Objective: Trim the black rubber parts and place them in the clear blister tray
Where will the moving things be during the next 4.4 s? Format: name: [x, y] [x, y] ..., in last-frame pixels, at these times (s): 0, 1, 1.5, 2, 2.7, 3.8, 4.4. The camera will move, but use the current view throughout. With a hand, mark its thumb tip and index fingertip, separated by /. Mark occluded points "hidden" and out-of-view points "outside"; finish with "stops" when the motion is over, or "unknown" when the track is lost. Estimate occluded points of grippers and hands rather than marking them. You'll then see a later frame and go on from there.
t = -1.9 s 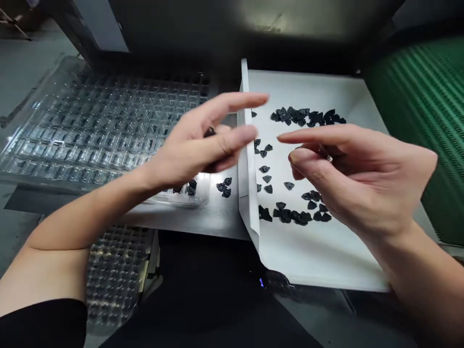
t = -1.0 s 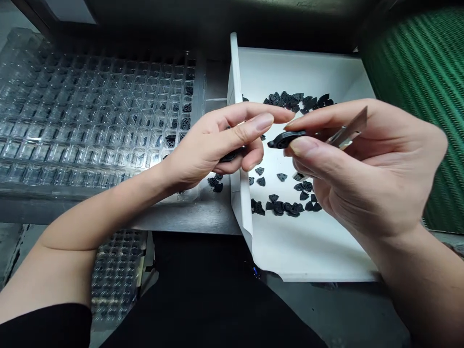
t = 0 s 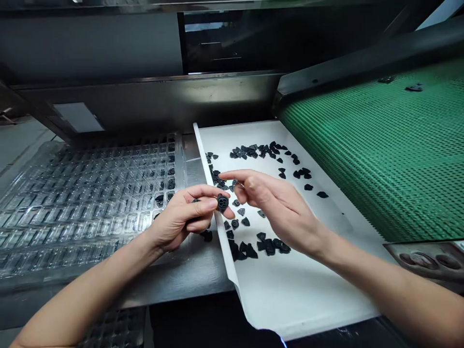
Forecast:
small metal trimming knife: [237, 183] [235, 197] [232, 195] [235, 199] [235, 193] [242, 206] [249, 205]
left hand: [222, 199]/[226, 198] [216, 193]/[215, 189] [217, 195]/[217, 193] [216, 194]/[217, 193] [222, 200]/[225, 195] [108, 127]/[107, 129] [136, 118]/[153, 129]
right hand: [239, 184]/[221, 180] [232, 200]/[217, 183] [236, 198]/[220, 186] [232, 201]/[220, 184] [225, 200]/[221, 190] [223, 206]/[215, 200] [225, 204]/[217, 199]

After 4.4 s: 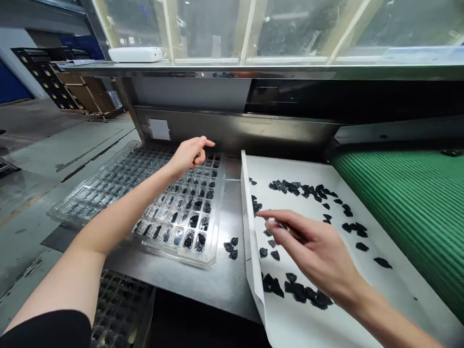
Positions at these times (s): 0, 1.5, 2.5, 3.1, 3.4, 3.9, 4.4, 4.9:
small metal trimming knife: [291, 231] [290, 232] [273, 238] [281, 229] [280, 223] [265, 226] [263, 229] [262, 227]
black rubber part: hidden [262, 221] [253, 230] [253, 229] [248, 218] [247, 218] [248, 221] [248, 223]
small bunch of black rubber parts: hidden [235, 220] [228, 224] [228, 223] [226, 215] stops
left hand: [207, 138]/[214, 147] [261, 224]/[261, 224] [253, 229]/[252, 233] [252, 233]/[256, 221] [247, 219]/[252, 213] [247, 217]/[249, 213] [248, 220]/[247, 216] [248, 221]/[247, 218]
right hand: [268, 222]/[258, 217] [259, 231]/[264, 215] [261, 233]/[259, 231] [253, 231]/[257, 238] [266, 221]/[263, 222] [263, 228]/[256, 210] [260, 231]/[253, 212] [261, 231]/[253, 217]

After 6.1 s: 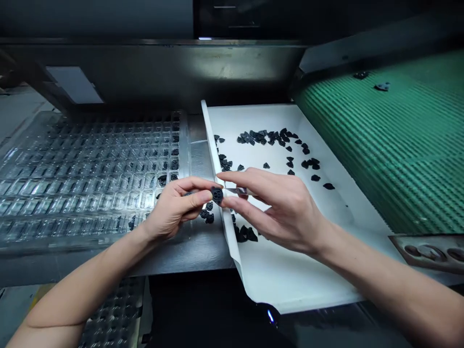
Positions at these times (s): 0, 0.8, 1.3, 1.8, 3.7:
small metal trimming knife: [238, 191] [248, 196] [244, 200] [261, 218] hidden
left hand: [218, 193]/[220, 189] [108, 103]/[108, 110] [101, 103]/[100, 101] [201, 181]/[203, 176] [193, 236]/[220, 208]
right hand: [229, 200]/[221, 178] [233, 193]/[217, 182] [235, 198]/[218, 190] [279, 218]/[246, 205] unknown

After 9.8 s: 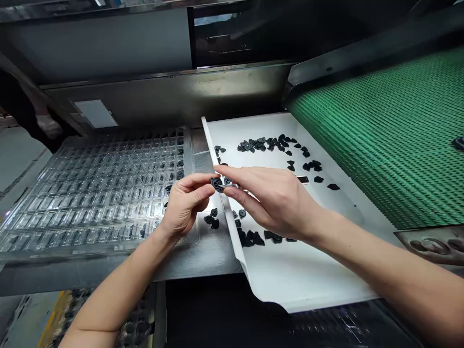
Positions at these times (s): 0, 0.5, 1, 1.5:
black rubber part: [217, 184] [216, 187] stops
right hand: [228, 189]/[217, 169] [229, 190]/[217, 176] stops

